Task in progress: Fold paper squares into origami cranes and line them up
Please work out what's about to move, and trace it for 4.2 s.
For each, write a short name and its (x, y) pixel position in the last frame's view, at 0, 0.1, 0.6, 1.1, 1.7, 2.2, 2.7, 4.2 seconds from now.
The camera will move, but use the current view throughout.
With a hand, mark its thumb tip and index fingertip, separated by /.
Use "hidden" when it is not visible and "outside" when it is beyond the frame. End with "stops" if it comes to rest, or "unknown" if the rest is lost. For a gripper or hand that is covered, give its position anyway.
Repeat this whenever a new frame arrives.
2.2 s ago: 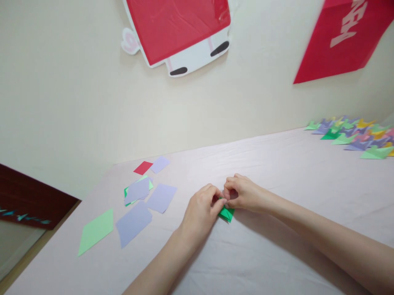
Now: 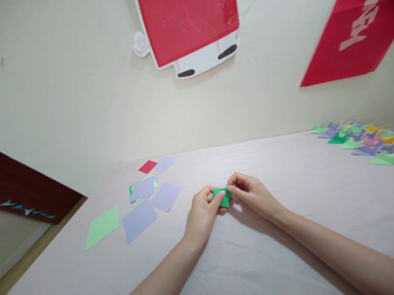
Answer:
dark green origami paper: (223, 197) (222, 197) (224, 196) (221, 198) (225, 195) (222, 198) (221, 204) (220, 205)
left hand: (227, 190)/(225, 195) (227, 189)/(224, 195) (229, 189)/(226, 194) (232, 192)/(229, 198) (231, 195)/(232, 195) (221, 205)/(224, 202) (213, 217)/(225, 212) (218, 202)/(220, 205)
right hand: (226, 186)/(231, 191) (226, 186)/(231, 192) (227, 182)/(235, 192) (226, 187)/(234, 196) (228, 182)/(237, 192) (226, 198)/(225, 202) (225, 207)/(224, 209) (225, 201)/(225, 201)

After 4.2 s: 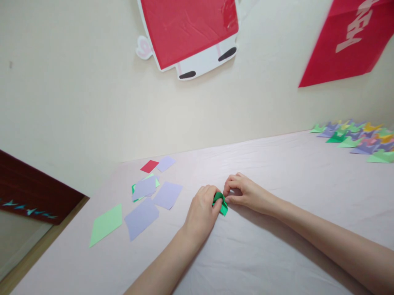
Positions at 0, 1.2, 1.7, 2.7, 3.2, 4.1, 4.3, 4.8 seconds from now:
dark green origami paper: (220, 202) (220, 197) (222, 191) (220, 192) stops
left hand: (219, 199)/(221, 203) (220, 187)/(220, 188) (232, 196)/(237, 192) (224, 188)/(227, 198) (222, 188)/(225, 199) (226, 193)/(230, 198) (226, 199)/(230, 198) (220, 189)/(218, 197)
right hand: (226, 199)/(226, 199) (221, 190)/(226, 193) (225, 190)/(221, 188) (222, 186)/(224, 189) (224, 183)/(229, 191) (223, 183)/(232, 194) (222, 185)/(231, 196) (223, 193)/(220, 192)

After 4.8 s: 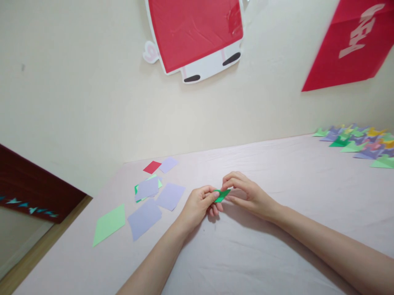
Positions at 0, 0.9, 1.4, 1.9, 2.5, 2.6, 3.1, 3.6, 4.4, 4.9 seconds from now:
left hand: (223, 191)/(221, 199) (226, 193)/(217, 188) (220, 192)/(219, 193) (219, 194)/(219, 195) (217, 192)/(219, 194) (218, 193)/(219, 195) (218, 191)/(217, 195) stops
right hand: (226, 195)/(223, 194) (226, 189)/(222, 191) (225, 189)/(227, 193) (225, 189)/(230, 193) (227, 188)/(229, 192) (227, 189)/(230, 193) (228, 187)/(230, 191) (227, 189)/(230, 192) (227, 187)/(229, 192) (223, 190)/(224, 193)

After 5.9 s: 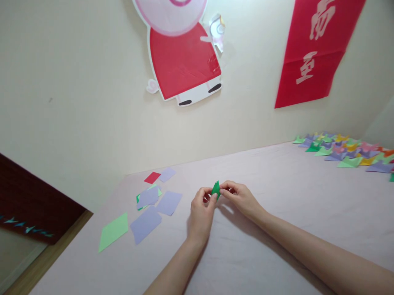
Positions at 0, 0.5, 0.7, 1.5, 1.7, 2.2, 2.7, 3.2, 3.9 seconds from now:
dark green origami paper: (216, 190) (218, 196) (219, 198) (218, 198) (217, 198) (217, 199) (216, 198) (216, 197) (219, 198)
right hand: (219, 190)/(217, 193) (217, 191)/(219, 193) (217, 191)/(217, 190) (218, 192)/(220, 195) (218, 193)/(220, 195) (218, 193)/(221, 197) (217, 194)/(220, 197) (218, 195)/(224, 201) (217, 198)/(220, 203)

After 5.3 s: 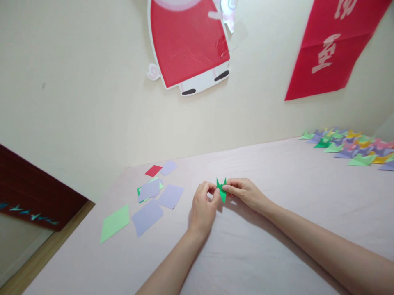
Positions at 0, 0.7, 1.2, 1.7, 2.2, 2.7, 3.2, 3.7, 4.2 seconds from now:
dark green origami paper: (222, 190) (222, 181) (223, 181) (225, 183) (227, 189) (221, 185) (227, 189) (228, 189) (229, 186)
left hand: (217, 190)/(218, 194) (223, 186)/(229, 197) (225, 192)/(230, 197) (225, 190)/(235, 197) (227, 185)/(228, 189) (219, 185)/(216, 186) (222, 186)/(221, 186) (221, 186)/(222, 189) (221, 186)/(222, 191)
right hand: (221, 188)/(227, 195) (223, 182)/(230, 191) (225, 179)/(232, 189) (226, 181)/(227, 188) (224, 184)/(221, 184) (226, 182)/(220, 181) (223, 185)/(225, 189) (223, 185)/(225, 185) (223, 187)/(224, 191)

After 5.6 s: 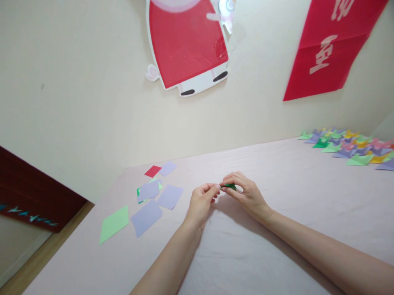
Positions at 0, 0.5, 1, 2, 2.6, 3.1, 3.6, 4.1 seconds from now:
dark green origami paper: (230, 187) (229, 187) (230, 187) (230, 185) (227, 186) (219, 187) stops
right hand: (222, 187)/(221, 189) (222, 187)/(222, 191) (223, 186)/(223, 187) (222, 184)/(225, 190) (222, 183)/(222, 183) (223, 185)/(221, 185) (221, 186)/(226, 188) (221, 186)/(226, 179)

